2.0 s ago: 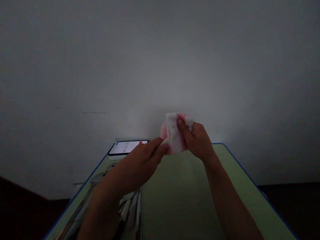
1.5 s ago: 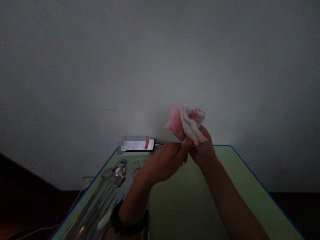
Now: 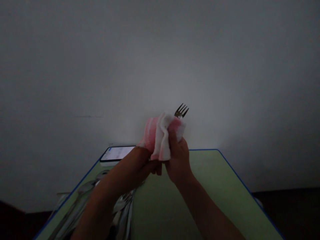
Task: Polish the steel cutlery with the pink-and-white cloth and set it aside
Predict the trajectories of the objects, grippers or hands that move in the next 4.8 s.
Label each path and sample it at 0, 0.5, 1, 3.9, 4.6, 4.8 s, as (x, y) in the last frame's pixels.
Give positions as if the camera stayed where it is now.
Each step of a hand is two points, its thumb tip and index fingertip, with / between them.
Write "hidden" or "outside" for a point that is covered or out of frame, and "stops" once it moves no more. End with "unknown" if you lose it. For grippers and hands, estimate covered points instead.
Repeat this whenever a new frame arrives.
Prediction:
pink-and-white striped cloth: (161, 135) (169, 133) (175, 132) hidden (173, 129) (172, 130)
steel fork with white handle: (169, 136) (165, 138) (171, 147) (168, 142) (171, 141) (171, 145)
left hand: (160, 160)/(158, 172) (166, 152)/(156, 174) (169, 171)/(154, 190) (169, 146)/(171, 145) (172, 148)/(171, 151) (173, 151)/(171, 158)

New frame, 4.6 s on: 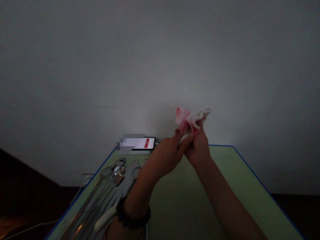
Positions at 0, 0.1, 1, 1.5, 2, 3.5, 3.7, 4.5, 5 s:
pink-and-white striped cloth: (190, 121) (189, 122) (189, 128) (189, 131) (189, 148) (185, 122) (191, 121) (175, 124) (183, 126)
steel fork with white handle: (187, 134) (188, 138) (184, 136) (180, 139) (171, 149) (179, 141) (186, 143) (180, 128) (185, 136)
left hand: (190, 141)/(186, 144) (191, 144)/(186, 151) (187, 141)/(185, 149) (176, 146)/(167, 159) (173, 152)/(166, 163) (182, 149)/(182, 156) (183, 170)/(191, 166) (180, 140)/(177, 156) (185, 148)/(174, 161)

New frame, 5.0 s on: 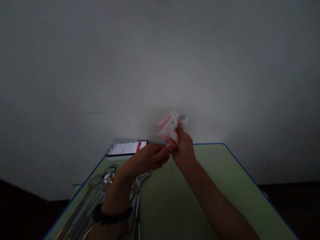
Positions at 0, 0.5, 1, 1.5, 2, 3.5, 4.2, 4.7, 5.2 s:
pink-and-white striped cloth: (170, 128) (175, 128) (173, 128) (167, 132) (183, 138) (171, 174) (169, 176) (161, 178) (161, 174)
steel fork with white handle: (172, 138) (170, 145) (166, 142) (160, 141) (153, 140) (223, 150) (224, 154) (227, 155) (227, 155)
left hand: (173, 150)/(163, 164) (171, 147)/(174, 157) (169, 144)/(165, 156) (167, 144)/(164, 157) (154, 145)/(151, 158) (202, 181)/(202, 172) (199, 190)/(198, 175) (121, 210)/(126, 193) (131, 192)/(134, 187)
right hand: (180, 121)/(171, 125) (184, 123)/(176, 125) (180, 123)/(174, 129) (173, 125)/(168, 132) (188, 130)/(186, 142) (225, 155)/(225, 149) (216, 159)/(217, 150) (164, 207)/(157, 191) (163, 197)/(157, 186)

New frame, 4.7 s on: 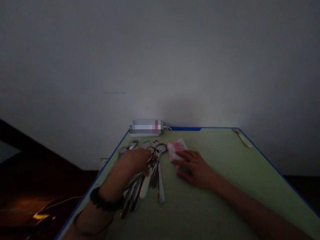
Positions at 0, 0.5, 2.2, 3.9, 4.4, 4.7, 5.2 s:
pink-and-white striped cloth: (178, 151) (178, 148) hidden (192, 142) (193, 141) stops
steel fork with white handle: (136, 176) hidden (188, 161) (195, 144) (199, 145) (200, 147) (202, 144)
left hand: (146, 171)/(148, 160) (152, 160)/(154, 157) (189, 153)/(188, 145) (195, 159)/(195, 169) (194, 159)/(196, 168) (193, 161)/(198, 171) (193, 161)/(198, 170)
right hand: (182, 172)/(175, 160) (181, 165)/(174, 156) unknown

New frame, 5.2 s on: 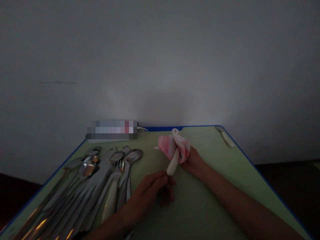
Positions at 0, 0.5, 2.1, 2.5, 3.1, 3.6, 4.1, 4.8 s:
pink-and-white striped cloth: (174, 145) (167, 153) (165, 156) (166, 154) (170, 150) (166, 152) (168, 152) hidden
steel fork with white handle: (176, 156) (172, 163) (169, 169) (172, 169) (175, 168) (169, 169) (172, 167) (171, 162)
left hand: (168, 175)/(174, 187) (174, 180)/(175, 187) (174, 181)/(171, 196) (175, 184)/(172, 197) (177, 190)/(176, 203) (171, 176)/(172, 192) (175, 179)/(171, 197) (172, 177)/(170, 197)
right hand: (178, 143)/(175, 144) (175, 147)/(171, 146) (172, 150)/(166, 150) (173, 148)/(170, 150) (176, 144)/(172, 150) (173, 150)/(168, 149) (175, 143)/(171, 148) unknown

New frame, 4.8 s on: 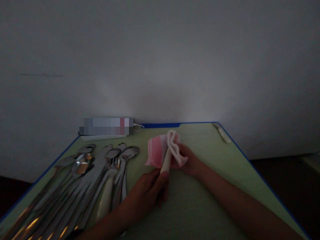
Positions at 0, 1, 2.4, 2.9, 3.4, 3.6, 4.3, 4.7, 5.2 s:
pink-and-white striped cloth: hidden (162, 153) (167, 144) (167, 145) (170, 145) (172, 144) (166, 149) (167, 152) (167, 152)
steel fork with white handle: (167, 159) (164, 162) (168, 156) (168, 164) (172, 162) (172, 159) (168, 164) stops
left hand: (169, 173)/(166, 193) (168, 173)/(166, 192) (167, 174)/(169, 184) (170, 177)/(169, 190) (171, 180)/(171, 192) (169, 178)/(170, 190) (171, 179)/(170, 189) stops

